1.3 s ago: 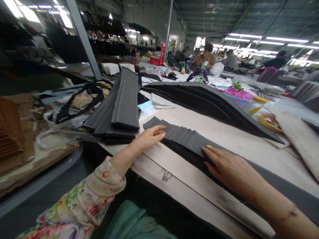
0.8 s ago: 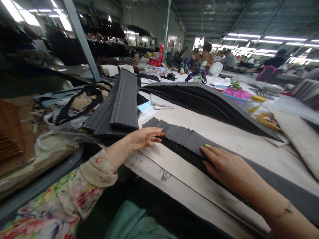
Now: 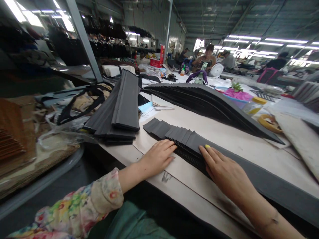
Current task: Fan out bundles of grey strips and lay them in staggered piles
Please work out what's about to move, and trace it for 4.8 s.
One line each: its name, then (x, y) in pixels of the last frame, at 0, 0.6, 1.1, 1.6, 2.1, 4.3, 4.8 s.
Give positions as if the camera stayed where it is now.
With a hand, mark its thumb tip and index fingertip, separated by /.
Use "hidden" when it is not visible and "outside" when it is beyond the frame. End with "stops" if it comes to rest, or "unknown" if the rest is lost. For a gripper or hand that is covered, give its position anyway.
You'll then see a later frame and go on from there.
fanned bundle of grey strips: (217, 148) (214, 147) (216, 147) (219, 148) (228, 153) (186, 103) (178, 110)
left hand: (175, 157)/(178, 147) (169, 153)/(174, 146) (165, 148)/(167, 138) (162, 141)/(164, 136) (170, 132)/(170, 135) (156, 90)/(156, 92) (150, 92)/(150, 93)
right hand: (210, 162)/(200, 148) (218, 164)/(204, 151) (216, 162)/(203, 150) (212, 163)/(201, 151) (211, 162)/(202, 150) (208, 117)/(202, 110) (196, 121)/(190, 116)

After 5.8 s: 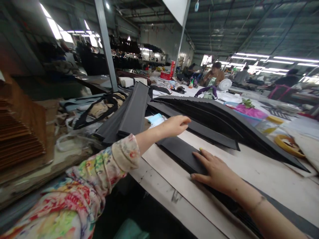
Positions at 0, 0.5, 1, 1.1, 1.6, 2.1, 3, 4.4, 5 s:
thick bundle of grey strips: (209, 170) (215, 174) (216, 173) (216, 173) (222, 174) (251, 179) (229, 181) (228, 177) (231, 179)
left hand: (185, 126)/(190, 123) (177, 145)/(178, 140) (171, 141)/(170, 134) (171, 141)/(170, 134) (170, 133)/(170, 133) (200, 155)/(202, 152) (176, 146)/(181, 141) (177, 152)/(184, 151) (176, 156)/(181, 147)
right hand: (193, 174)/(194, 152) (203, 159)/(204, 155) (205, 158)/(207, 157) (206, 158)/(209, 157) (215, 158)/(216, 158) (275, 159)/(245, 156) (202, 172)/(199, 156) (215, 176)/(205, 161) (206, 175)/(203, 160)

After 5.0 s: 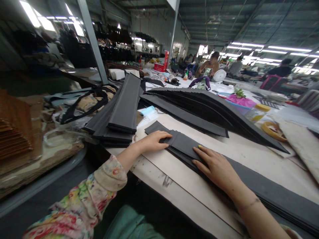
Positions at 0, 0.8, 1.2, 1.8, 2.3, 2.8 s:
right hand: (195, 161)/(194, 148) (205, 162)/(193, 151) (199, 163)/(195, 151) (200, 162)/(194, 149) (201, 158)/(193, 147) (212, 165)/(196, 152)

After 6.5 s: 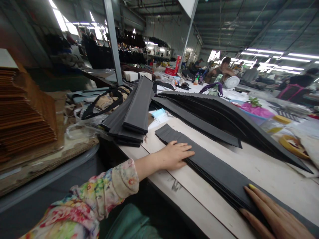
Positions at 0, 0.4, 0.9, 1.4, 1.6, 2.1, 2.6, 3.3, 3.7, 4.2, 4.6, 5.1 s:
thick bundle of grey strips: (219, 173) (218, 170) (217, 168) (216, 169) (216, 168) (216, 165) (215, 165) (221, 169) (222, 172) (223, 172) (224, 173) (221, 168)
left hand: (186, 163)/(196, 154) (188, 159)/(195, 154) (170, 147)/(178, 141) (170, 140)/(175, 140) (172, 138)/(175, 138) (161, 138)/(164, 131) (161, 137)/(164, 131) (164, 143)/(168, 137) (172, 134)/(172, 135) (170, 135)/(171, 137) (178, 128)/(178, 130) (167, 140)/(172, 139)

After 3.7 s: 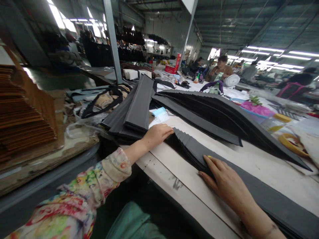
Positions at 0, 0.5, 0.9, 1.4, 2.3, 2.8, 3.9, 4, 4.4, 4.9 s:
left hand: (173, 133)/(173, 133) (171, 133)/(172, 135) (179, 127)/(179, 128) (168, 139)/(173, 138) (166, 134)/(168, 134) (169, 134)/(168, 137) (171, 136)/(170, 136) (173, 137)/(171, 136) (172, 137)/(170, 137) (176, 135)/(178, 133)
right hand: (202, 172)/(204, 157) (201, 170)/(201, 156) (202, 165)/(202, 152) (213, 170)/(201, 157) (213, 172)/(204, 158) (210, 172)/(204, 159) (217, 175)/(206, 160) (220, 176)/(207, 161) (222, 178)/(209, 163) (212, 177)/(206, 162)

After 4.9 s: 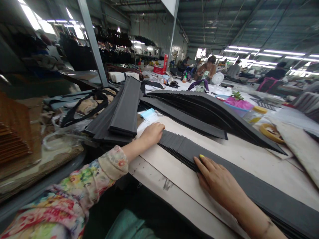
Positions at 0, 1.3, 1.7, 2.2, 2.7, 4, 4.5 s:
thick bundle of grey strips: (212, 163) (215, 168) (218, 163) (219, 167) (222, 161) (213, 158) (214, 157)
left hand: (165, 136)/(167, 133) (192, 166)/(196, 160) (207, 161)/(213, 143) (206, 161)/(206, 148) (217, 146)/(200, 141) (186, 148)/(194, 145) (182, 144)/(194, 142)
right hand: (201, 173)/(195, 159) (213, 164)/(209, 156) (215, 165)/(212, 154) (238, 175)/(240, 164) (255, 166)/(252, 169) (231, 175)/(220, 163) (260, 191)/(253, 173)

